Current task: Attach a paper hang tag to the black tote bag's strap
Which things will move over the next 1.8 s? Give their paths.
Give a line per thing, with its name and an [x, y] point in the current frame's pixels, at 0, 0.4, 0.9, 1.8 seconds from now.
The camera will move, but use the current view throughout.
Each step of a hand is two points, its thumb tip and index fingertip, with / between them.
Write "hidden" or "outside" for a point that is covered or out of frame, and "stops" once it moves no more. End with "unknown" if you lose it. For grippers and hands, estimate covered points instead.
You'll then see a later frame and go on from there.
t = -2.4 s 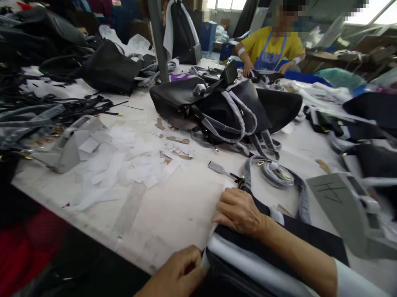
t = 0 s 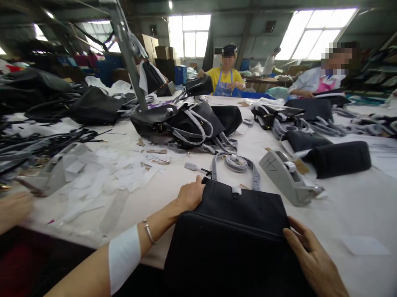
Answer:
left hand: [203, 186]/[200, 183] [201, 184]/[198, 184] [200, 186]/[195, 187] [187, 220]/[184, 198]
right hand: [288, 226]/[289, 218] [281, 219]/[282, 210] [279, 216]/[279, 205] [272, 220]/[274, 213]

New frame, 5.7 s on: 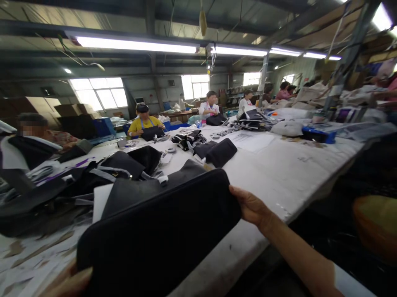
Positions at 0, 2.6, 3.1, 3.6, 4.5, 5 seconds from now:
black tote bag with white padding: [158, 231] [228, 182] stops
black tote bag with gold clasp: [43, 205] hidden hidden [164, 190] [172, 213] [185, 224]

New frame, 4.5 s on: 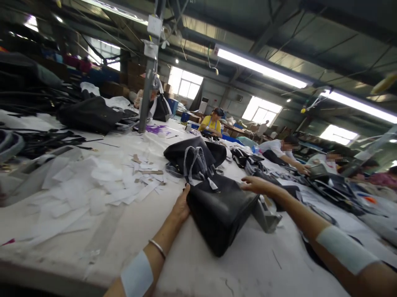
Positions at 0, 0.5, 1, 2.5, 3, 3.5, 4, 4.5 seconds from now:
black tote bag with gold clasp: [220, 210] [219, 224] [217, 270] [212, 269] [213, 280] [216, 287] [214, 279] [215, 260]
left hand: [190, 182]/[198, 186] [190, 193]/[181, 183] [193, 212]/[189, 201] [231, 220]/[231, 227] [227, 223]/[227, 223] [231, 216]/[231, 219] [190, 217]/[181, 208] [186, 201]/[186, 195]

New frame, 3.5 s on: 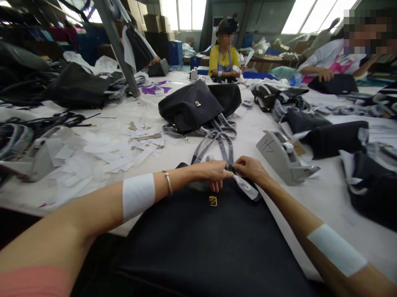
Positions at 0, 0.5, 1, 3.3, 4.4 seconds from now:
black tote bag with gold clasp: [211, 235] [208, 231] [214, 213] hidden [205, 208]
left hand: [232, 176]/[233, 178] [186, 177]/[178, 168] [181, 162]/[182, 156] unknown
right hand: [234, 165]/[236, 167] [251, 194]/[259, 201] [243, 173]/[248, 179] [267, 114]/[269, 115] [193, 136]/[195, 130]

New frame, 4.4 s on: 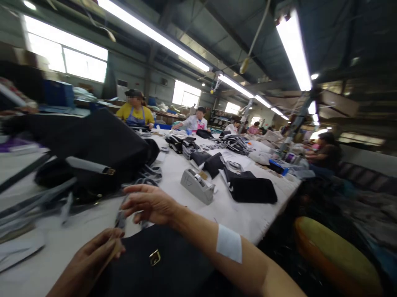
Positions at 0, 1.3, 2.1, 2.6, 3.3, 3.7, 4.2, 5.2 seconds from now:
black tote bag with gold clasp: [161, 268] [161, 268] [161, 268] [161, 268] [161, 268] [161, 268] [153, 288] [142, 286]
paper hang tag: hidden [116, 264] [121, 242] [122, 240] [119, 265] [131, 242] [133, 230] [152, 240]
right hand: [125, 204]/[124, 196] [124, 241]/[118, 242] [122, 235]/[129, 235] [124, 225]/[130, 229] [127, 216]/[138, 219] [148, 197]/[157, 203] [128, 227]/[130, 223] [130, 240]/[123, 243]

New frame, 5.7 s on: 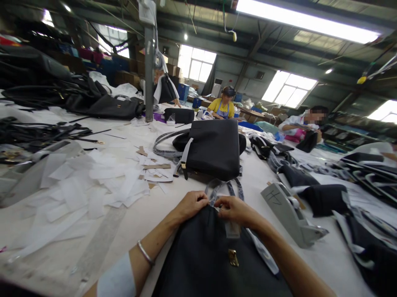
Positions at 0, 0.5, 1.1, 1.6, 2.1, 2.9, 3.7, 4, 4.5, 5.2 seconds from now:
black tote bag with gold clasp: [220, 257] [203, 236] [211, 255] [217, 275] [220, 272] [220, 272] [220, 272] [220, 272] [220, 272] outside
paper hang tag: [232, 229] [225, 223] [215, 209] [214, 214] [219, 196] [213, 213] [200, 193] [197, 209] [198, 227] hidden
black tote bag with wrapped handles: [213, 148] [213, 148] [213, 148] [213, 148] [213, 148] [213, 148] [213, 148] [215, 157] [222, 148] [222, 148]
left hand: [209, 202]/[209, 205] [210, 204]/[206, 200] [198, 208]/[202, 210] [195, 209]/[197, 211] [202, 185]/[199, 195] [212, 205]/[217, 206] [200, 191]/[200, 192] [198, 210]/[194, 212] [206, 199]/[202, 202] [249, 272]/[250, 261]
right hand: [221, 216]/[214, 208] [211, 215]/[207, 212] [219, 223]/[211, 208] [223, 222]/[218, 213] [221, 197]/[220, 199] [207, 204]/[208, 203] [217, 183]/[220, 180] [215, 158]/[216, 163] [256, 209]/[252, 205] [226, 205]/[226, 200]

